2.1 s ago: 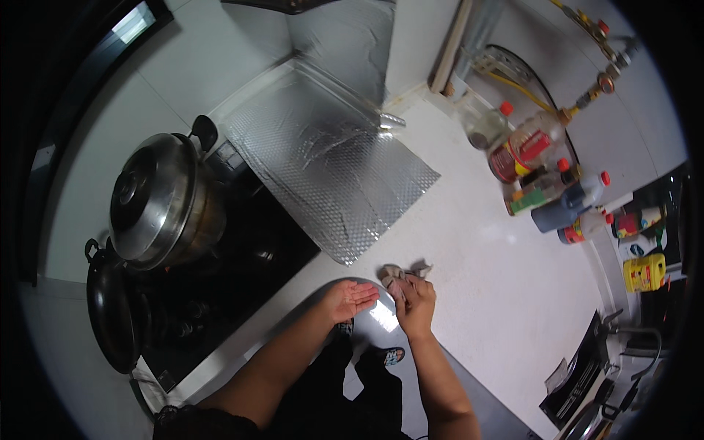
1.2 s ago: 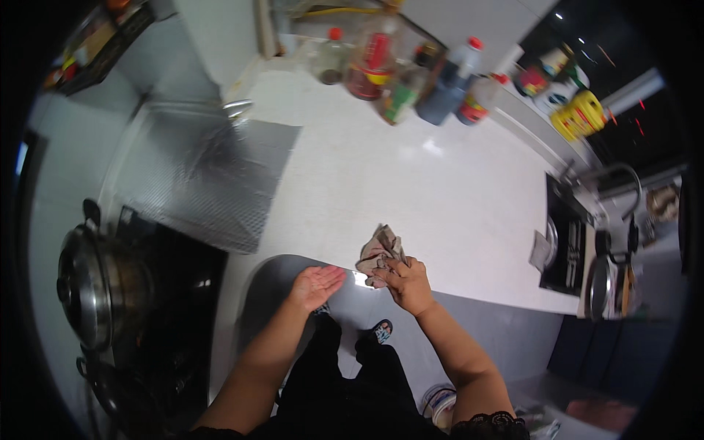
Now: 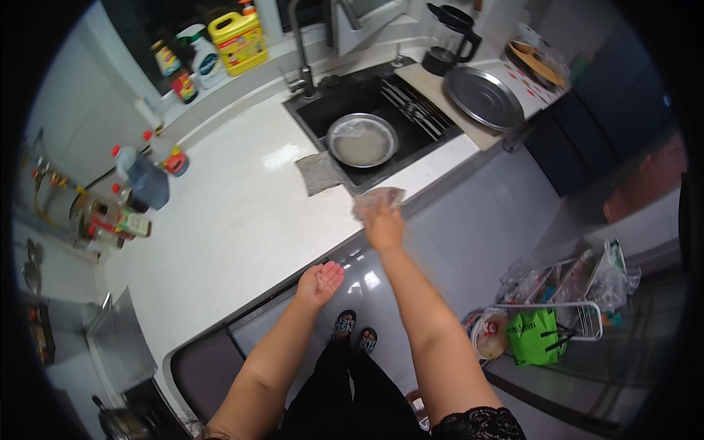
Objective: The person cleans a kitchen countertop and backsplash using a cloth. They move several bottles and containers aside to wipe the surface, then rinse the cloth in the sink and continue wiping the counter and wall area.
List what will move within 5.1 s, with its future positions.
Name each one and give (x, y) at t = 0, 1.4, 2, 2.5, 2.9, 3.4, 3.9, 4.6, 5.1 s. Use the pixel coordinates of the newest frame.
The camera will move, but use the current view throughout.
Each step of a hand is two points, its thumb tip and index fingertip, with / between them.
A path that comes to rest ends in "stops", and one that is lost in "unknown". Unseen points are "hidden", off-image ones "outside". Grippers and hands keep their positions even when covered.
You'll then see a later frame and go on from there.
gray and pink cleaning cloth: (377, 202) (514, 333) (494, 187) (379, 135) (371, 141) (361, 159) (362, 152) (359, 157) (364, 160)
left hand: (319, 266)/(329, 264) (516, 301)/(508, 323) (460, 172)/(465, 177) (342, 132)/(338, 123) (302, 97)/(299, 85) (345, 161)/(356, 169) (347, 166)/(356, 163) (338, 165)/(352, 165) (344, 155)/(351, 159)
right hand: (366, 222)/(369, 212) (518, 337)/(515, 335) (506, 183)/(496, 174) (381, 121)/(377, 127) (363, 142)/(363, 144) (364, 165)/(361, 161) (354, 147)/(360, 147) (354, 155)/(360, 154) (361, 147)/(365, 147)

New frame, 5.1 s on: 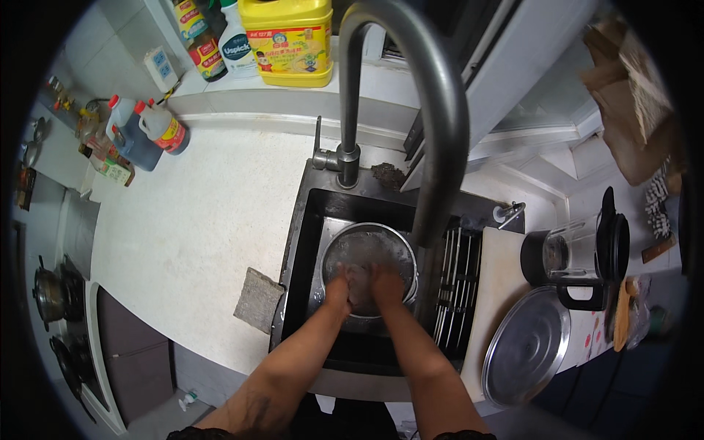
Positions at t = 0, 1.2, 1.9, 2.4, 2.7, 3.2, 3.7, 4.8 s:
left hand: (341, 266)/(351, 270) (341, 263)/(355, 267) (345, 261)/(364, 270) (349, 267)/(358, 269) (342, 270)/(342, 268) (348, 264)/(367, 270) (349, 269)/(366, 278) (349, 263)/(366, 269)
right hand: (370, 267)/(377, 268) (369, 265)/(372, 267) (352, 302)/(351, 285) (356, 277)/(362, 277) (374, 270)/(381, 260) (346, 315)/(349, 310) (365, 282)/(369, 284) (331, 308)/(340, 299)

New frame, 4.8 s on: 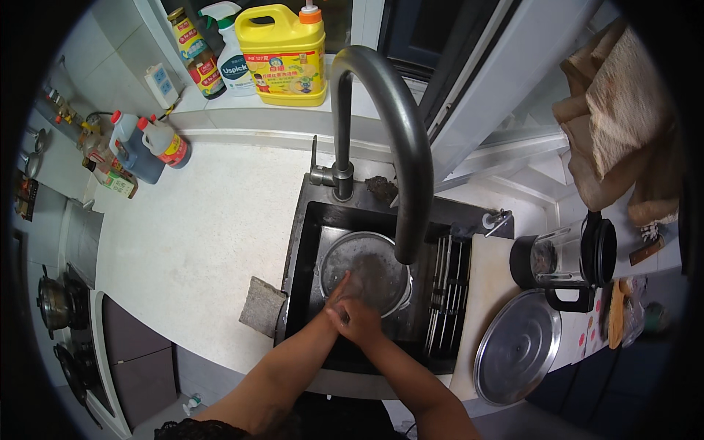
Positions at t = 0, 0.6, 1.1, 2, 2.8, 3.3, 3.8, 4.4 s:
gray and pink cleaning cloth: (363, 287) (358, 278) (364, 294) (366, 285) (360, 278) (235, 257) (159, 248) (146, 261)
left hand: (346, 270)/(363, 275) (334, 271)/(332, 276) (351, 282)/(364, 281) (362, 276)/(362, 282) (344, 273)/(342, 267) (206, 257)/(190, 253) (131, 250)/(134, 234) (146, 292)/(144, 283)
right hand: (330, 312)/(338, 304) (365, 289)/(367, 281) (375, 298)/(371, 279) (375, 275)/(365, 281) (388, 279)/(385, 273) (265, 238)/(265, 236) (194, 227)/(188, 214) (197, 238)/(194, 233)

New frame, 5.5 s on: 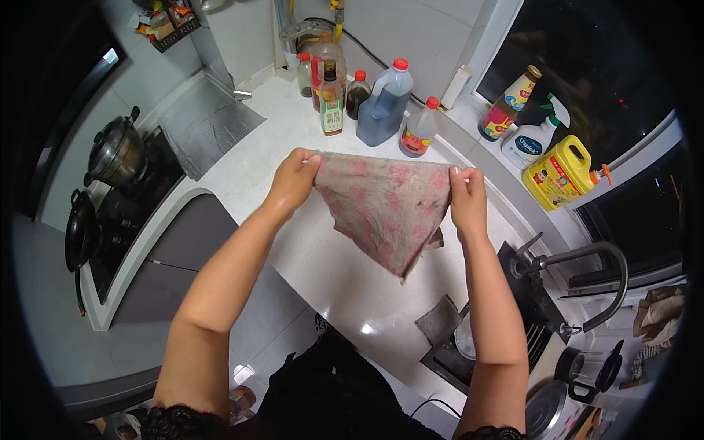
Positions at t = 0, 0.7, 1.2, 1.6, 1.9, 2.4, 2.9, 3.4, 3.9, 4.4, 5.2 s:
gray and pink cleaning cloth: (385, 209) (354, 233) (355, 245) (362, 202) (325, 242) (316, 189) (385, 264) (328, 235) (285, 185) (366, 319) (264, 197)
left hand: (320, 161)/(315, 159) (299, 262)/(294, 250) (345, 267)/(350, 242) (254, 189)/(250, 163) (239, 184)/(239, 162) (240, 184)/(239, 160) (239, 179)/(240, 158) (237, 181)/(239, 159) (238, 180)/(240, 157) (241, 181)/(242, 159) (213, 161)/(212, 145)
right hand: (450, 170)/(455, 178) (401, 273)/(407, 272) (345, 275)/(349, 246) (343, 198)/(365, 175) (300, 255)/(331, 234) (290, 186)/(314, 169) (376, 247)/(409, 249) (325, 232)/(356, 227) (262, 179)/(287, 170) (358, 306)/(386, 319) (246, 201)/(263, 184)

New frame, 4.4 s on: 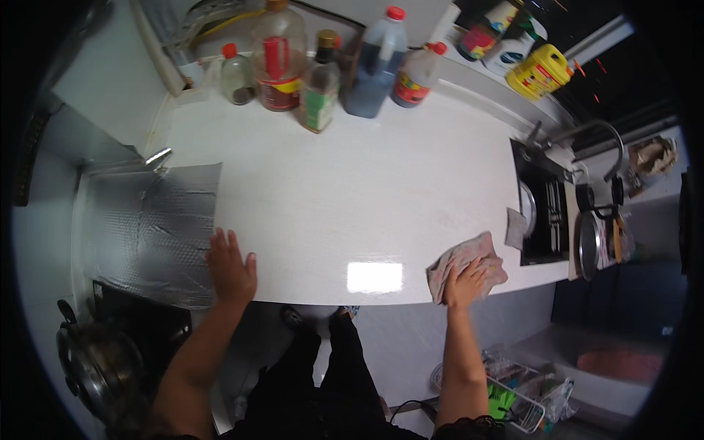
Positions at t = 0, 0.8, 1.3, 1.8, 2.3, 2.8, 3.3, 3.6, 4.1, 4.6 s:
gray and pink cleaning cloth: (466, 269) (299, 252) (181, 125) (150, 126) (146, 108) (120, 36) (113, 88) (121, 44) (112, 108) (148, 112)
left hand: (251, 257)/(230, 233) (192, 264)/(173, 249) (196, 265)/(174, 250) (198, 267)/(176, 253) (197, 264)/(178, 251) (198, 267)/(177, 255) (196, 264)/(177, 252) (196, 266)/(178, 254) (193, 267)/(175, 254) (199, 262)/(180, 250)
right hand: (453, 266)/(479, 257) (279, 272)/(282, 239) (178, 119)/(178, 118) (146, 111)/(150, 104) (135, 98)/(151, 83) (103, 35)/(125, 9) (99, 94)/(115, 68) (106, 47)/(120, 18) (98, 118)/(110, 87) (141, 102)/(150, 79)

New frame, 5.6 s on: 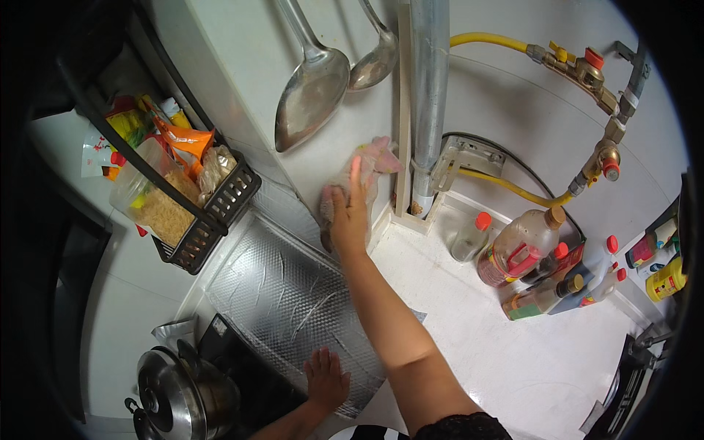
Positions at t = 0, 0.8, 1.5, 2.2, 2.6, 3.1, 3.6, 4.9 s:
gray and pink cleaning cloth: (356, 187) (377, 252) (374, 251) (364, 260) (377, 242) (371, 244) (425, 245) (417, 248)
left hand: (348, 377)/(332, 352) (353, 363)/(333, 315) stops
right hand: (335, 188)/(358, 162) (392, 236)/(387, 232) (374, 232)/(388, 235) (357, 255)/(371, 252) (375, 239)/(381, 227) (374, 236)/(381, 220) (443, 198)/(446, 191) (424, 239)/(429, 223)

